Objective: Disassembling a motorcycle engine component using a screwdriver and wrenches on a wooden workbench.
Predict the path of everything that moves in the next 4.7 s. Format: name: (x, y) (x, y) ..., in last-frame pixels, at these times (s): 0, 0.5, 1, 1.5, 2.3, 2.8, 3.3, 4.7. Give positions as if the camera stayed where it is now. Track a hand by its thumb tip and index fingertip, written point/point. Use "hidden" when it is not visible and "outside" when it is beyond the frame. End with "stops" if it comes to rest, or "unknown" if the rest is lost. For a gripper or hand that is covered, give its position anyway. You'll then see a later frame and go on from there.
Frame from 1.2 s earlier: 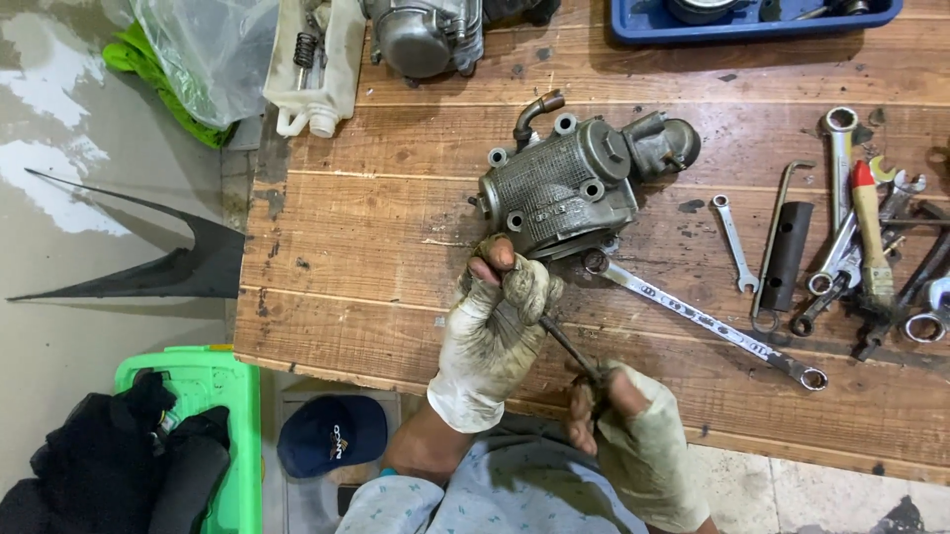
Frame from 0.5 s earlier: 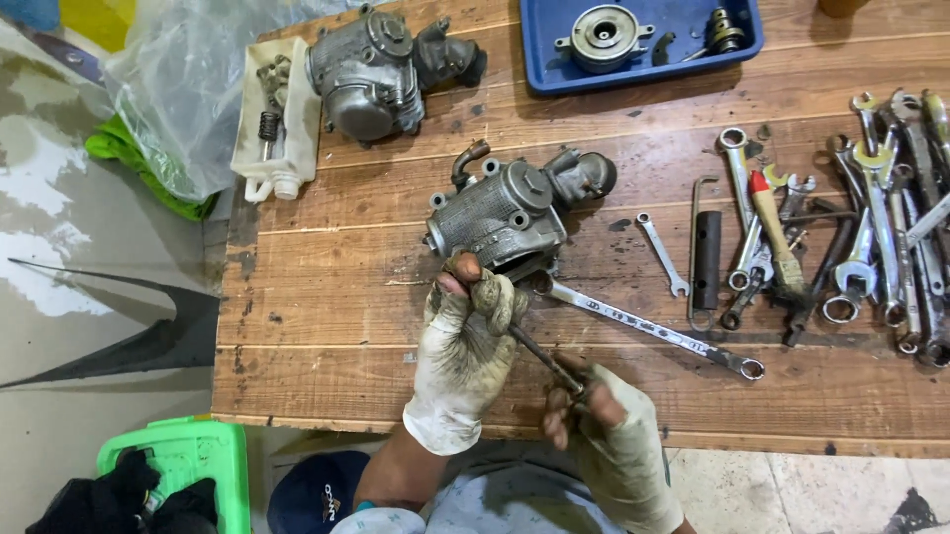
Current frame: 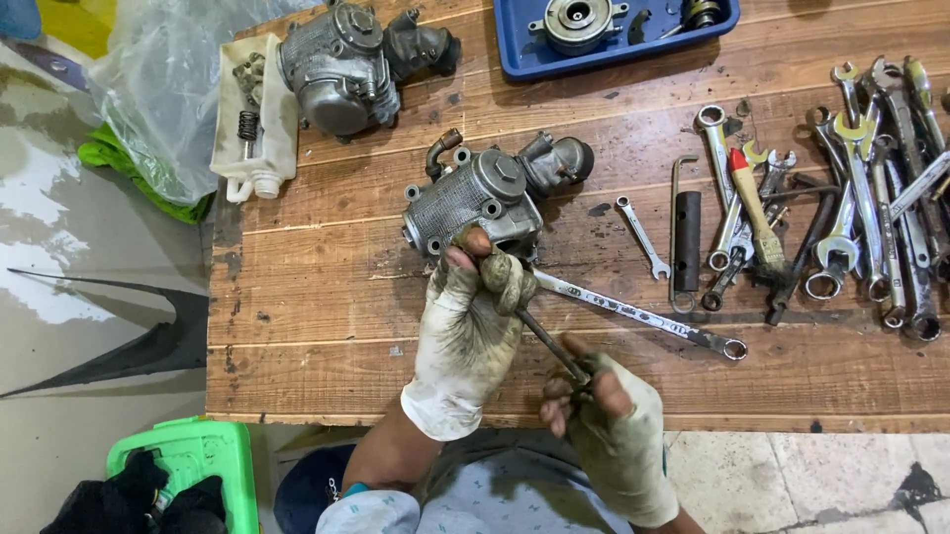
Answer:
grey cylinder head with bent pipe: (482, 205) (482, 205) (482, 205) (482, 205) (474, 205) (467, 190) (463, 185) (473, 206)
long dark bolt: (549, 344) (566, 328) (575, 340) (565, 336) (605, 265) (592, 273) (587, 268) (605, 271)
short steel pin: (481, 266) hidden hidden hidden (536, 56) stops
left hand: (456, 252)/(483, 251) (443, 205)/(472, 193) (582, 0)/(575, 5) (547, 42)/(529, 40) (466, 279)/(425, 182) (444, 243)/(410, 152) (441, 229)/(407, 145) (461, 270)/(418, 180)
right hand: (597, 369)/(562, 347) (607, 373)/(615, 362) (617, 369)/(619, 358) (610, 358)/(608, 347) (642, 299)/(644, 280) (618, 303)/(626, 296) (602, 302)/(609, 288) (606, 319)/(596, 287)

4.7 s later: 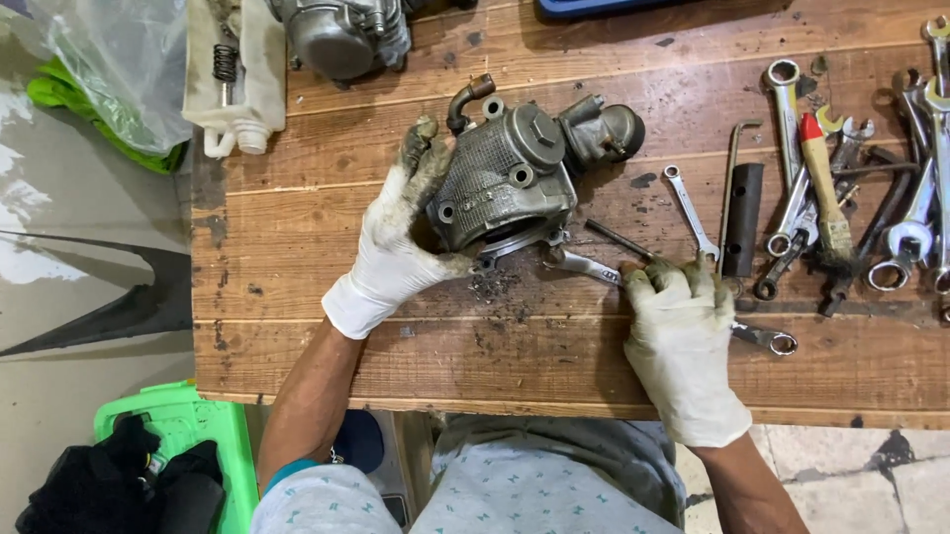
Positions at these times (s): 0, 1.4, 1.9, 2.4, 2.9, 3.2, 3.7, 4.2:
grey cylinder head with bent pipe: (508, 178) (480, 207) stops
long double-ended ring wrench: (668, 300) (837, 153) (875, 162) (881, 160) (894, 179) stops
left hand: (489, 252)/(445, 146) (457, 276)/(419, 178) (456, 269)/(420, 177) (455, 270)/(421, 177) (459, 271)/(423, 177) (453, 261)/(420, 178) stops
right hand: (643, 307)/(633, 271) (859, 198)/(852, 174) (917, 196)/(884, 177) (867, 187)/(897, 163) outside outside outside outside

